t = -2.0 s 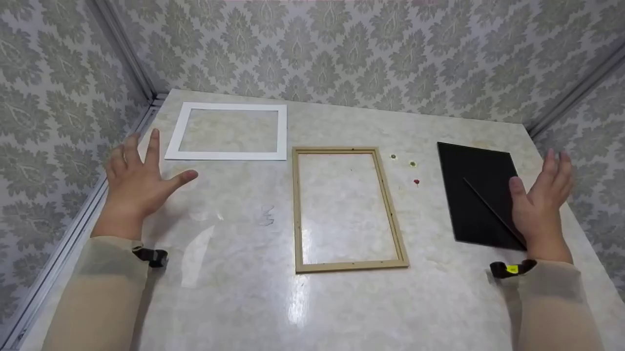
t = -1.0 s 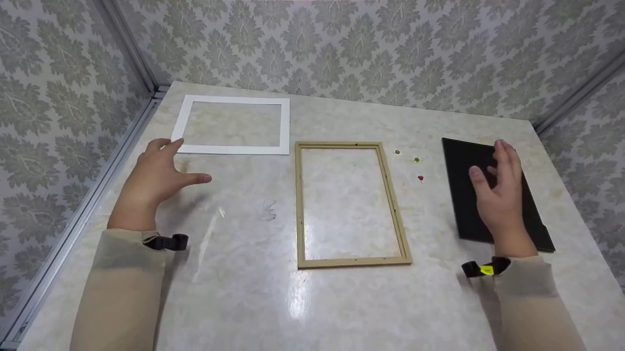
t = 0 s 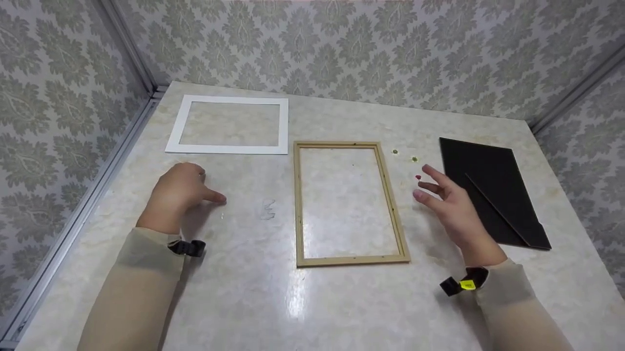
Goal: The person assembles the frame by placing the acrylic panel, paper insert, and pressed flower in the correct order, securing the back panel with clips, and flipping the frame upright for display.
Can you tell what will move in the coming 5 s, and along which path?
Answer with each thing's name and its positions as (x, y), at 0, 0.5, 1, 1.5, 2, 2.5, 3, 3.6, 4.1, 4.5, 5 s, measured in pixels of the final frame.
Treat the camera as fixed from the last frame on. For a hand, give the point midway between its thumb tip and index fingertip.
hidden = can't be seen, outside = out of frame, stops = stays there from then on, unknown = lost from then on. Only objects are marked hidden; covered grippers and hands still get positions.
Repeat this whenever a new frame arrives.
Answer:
clear acrylic panel: (231, 208) (231, 208) (231, 208) (234, 204) (235, 193) (234, 166) (242, 162) (281, 146) (298, 144) (322, 166) (332, 180)
wooden picture frame: (346, 200) (346, 200) (346, 200) (346, 200) (346, 200) (346, 200) (346, 200) (341, 198) (336, 186) stops
left hand: (208, 185) (209, 191) (208, 190) (195, 182) (194, 173) (183, 138) (196, 125) (237, 95) (255, 100) (277, 119) (289, 133)
right hand: (412, 178) (394, 193) (385, 204) (389, 214) (388, 215) (388, 215) (389, 214) (385, 211) (380, 202) (380, 206) (379, 211)

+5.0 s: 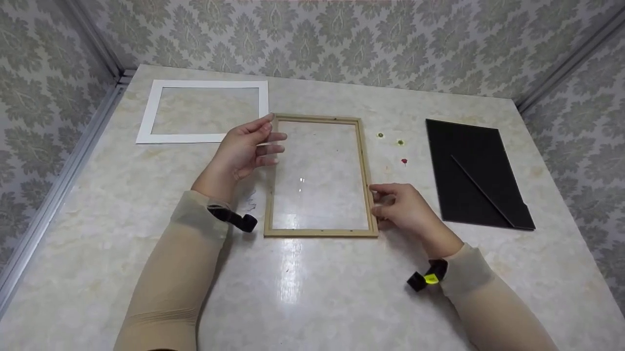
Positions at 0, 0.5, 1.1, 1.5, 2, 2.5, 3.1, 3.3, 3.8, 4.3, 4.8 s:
left hand: (268, 119) (276, 129) (275, 131) (274, 136) (272, 149) (272, 155) (272, 158) (272, 158) (276, 157) (265, 147) (175, 123)

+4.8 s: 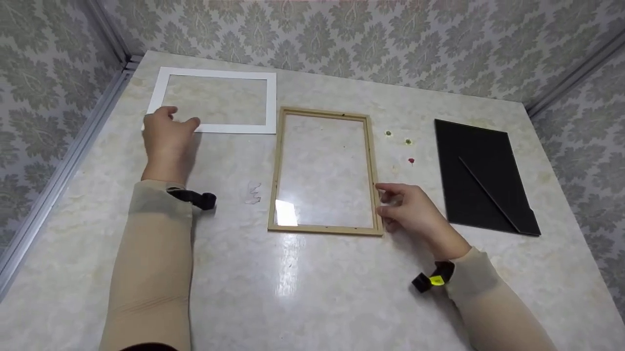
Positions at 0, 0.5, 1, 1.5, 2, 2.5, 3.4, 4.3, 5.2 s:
white paper mat: (214, 99) (214, 99) (212, 95) (207, 90) (208, 73) (236, 91) (291, 128) (301, 151) (308, 147)
left hand: (182, 112) (155, 130) (148, 110) (138, 102) (140, 99) (156, 93) (218, 98) (239, 107) (256, 116)

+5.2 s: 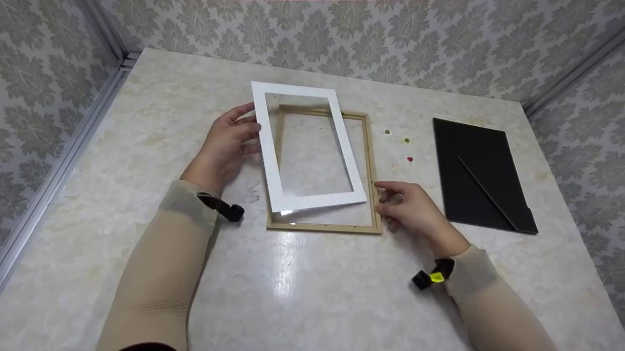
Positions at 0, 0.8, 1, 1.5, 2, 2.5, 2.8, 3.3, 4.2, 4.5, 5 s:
white paper mat: (307, 145) (315, 160) (318, 161) (325, 163) stops
left hand: (255, 114) (270, 126) (272, 131) (278, 137) (279, 143) (278, 146) stops
right hand: (368, 195) (368, 194) (367, 194) (369, 195) (369, 195) (369, 195) (369, 195) (391, 172) (413, 168) (412, 166) (407, 161)

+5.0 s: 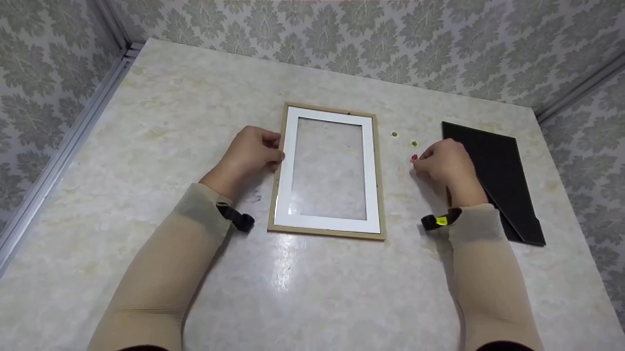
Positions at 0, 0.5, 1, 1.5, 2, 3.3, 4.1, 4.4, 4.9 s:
red pressed flower: (414, 157) (380, 142) (349, 137) (345, 138) stops
right hand: (413, 166) (380, 150) (348, 142) (347, 145) (372, 141) (398, 169) stops

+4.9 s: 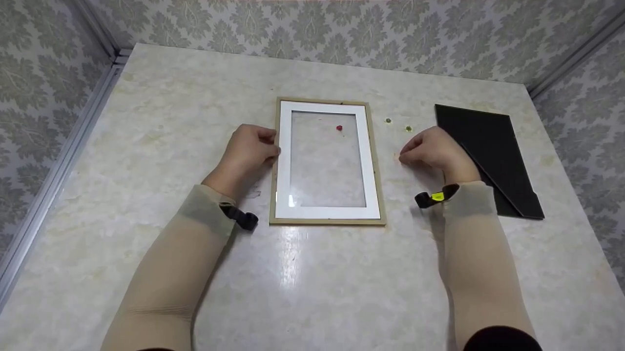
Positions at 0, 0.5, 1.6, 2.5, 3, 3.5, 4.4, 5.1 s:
pale peach pressed flower: (396, 157) (397, 155) (355, 154) (335, 174) stops
right hand: (393, 156) (394, 155) (354, 154) (343, 160) (381, 129) (408, 119) stops

